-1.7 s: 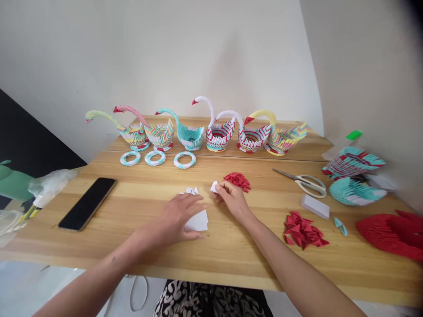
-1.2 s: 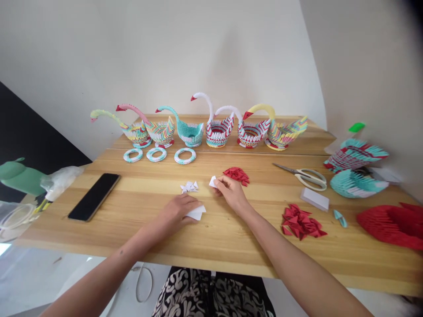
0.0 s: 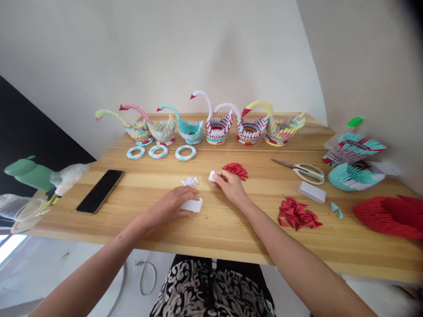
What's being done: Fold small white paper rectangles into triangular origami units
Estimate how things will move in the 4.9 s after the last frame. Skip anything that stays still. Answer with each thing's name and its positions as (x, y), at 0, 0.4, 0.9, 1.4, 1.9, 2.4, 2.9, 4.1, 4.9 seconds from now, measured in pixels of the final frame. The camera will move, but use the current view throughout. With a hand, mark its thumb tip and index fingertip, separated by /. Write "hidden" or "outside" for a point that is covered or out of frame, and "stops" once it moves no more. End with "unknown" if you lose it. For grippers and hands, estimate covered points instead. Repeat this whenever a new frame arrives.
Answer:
small folded white paper piece: (213, 176) (212, 176) (205, 203) (217, 186) (219, 189) (209, 178) (213, 172) (210, 177) (209, 175)
left hand: (194, 214)/(200, 201) (194, 204)/(192, 183) (166, 208)/(169, 191) (198, 215)/(199, 197) (193, 211)/(198, 197) (201, 211)/(205, 196) (212, 175)/(210, 182) (213, 175)/(211, 182) (210, 181)/(212, 178)
right hand: (214, 175)/(214, 181) (214, 175)/(214, 182) (205, 203)/(207, 209) (218, 185)/(220, 192) (218, 187)/(221, 194) (209, 177)/(211, 184) (215, 172)/(217, 178) (219, 176)/(211, 176) (218, 178)/(212, 180)

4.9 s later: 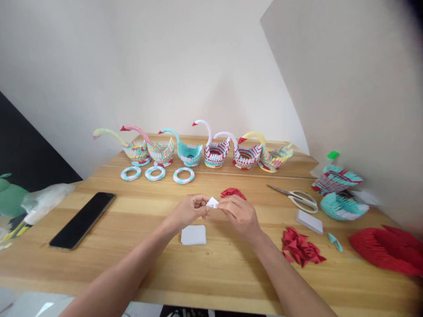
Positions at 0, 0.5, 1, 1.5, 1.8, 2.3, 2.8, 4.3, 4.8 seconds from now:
left hand: (213, 211)/(215, 208) (214, 205)/(210, 212) (215, 203)/(212, 209) (214, 204)/(210, 209) (212, 200)/(208, 210) (213, 204)/(210, 215) (212, 206)/(214, 213) (216, 209)/(215, 214) (213, 208)/(211, 216)

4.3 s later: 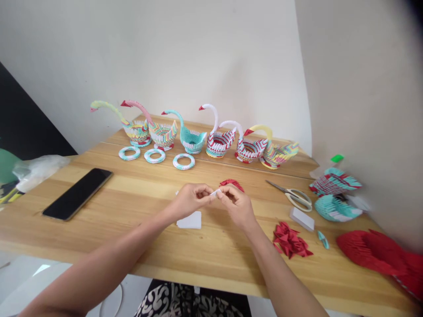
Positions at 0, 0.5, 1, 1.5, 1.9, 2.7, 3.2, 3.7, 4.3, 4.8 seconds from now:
right hand: (218, 193)/(216, 196) (215, 194)/(216, 198) (220, 192)/(221, 198) (218, 194)/(219, 199) (221, 191)/(222, 199) (219, 192)/(221, 204) (219, 192)/(222, 206) (217, 195)/(219, 201) (220, 190)/(220, 198) (217, 193)/(218, 201)

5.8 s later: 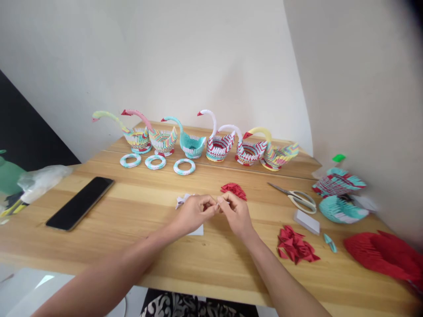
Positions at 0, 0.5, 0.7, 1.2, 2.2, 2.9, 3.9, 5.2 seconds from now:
left hand: (215, 207)/(216, 213) (217, 205)/(215, 213) (217, 205)/(214, 213) (214, 203)/(211, 211) (215, 202)/(210, 211) (221, 198)/(218, 204) (217, 198)/(215, 204) (217, 202)/(216, 208)

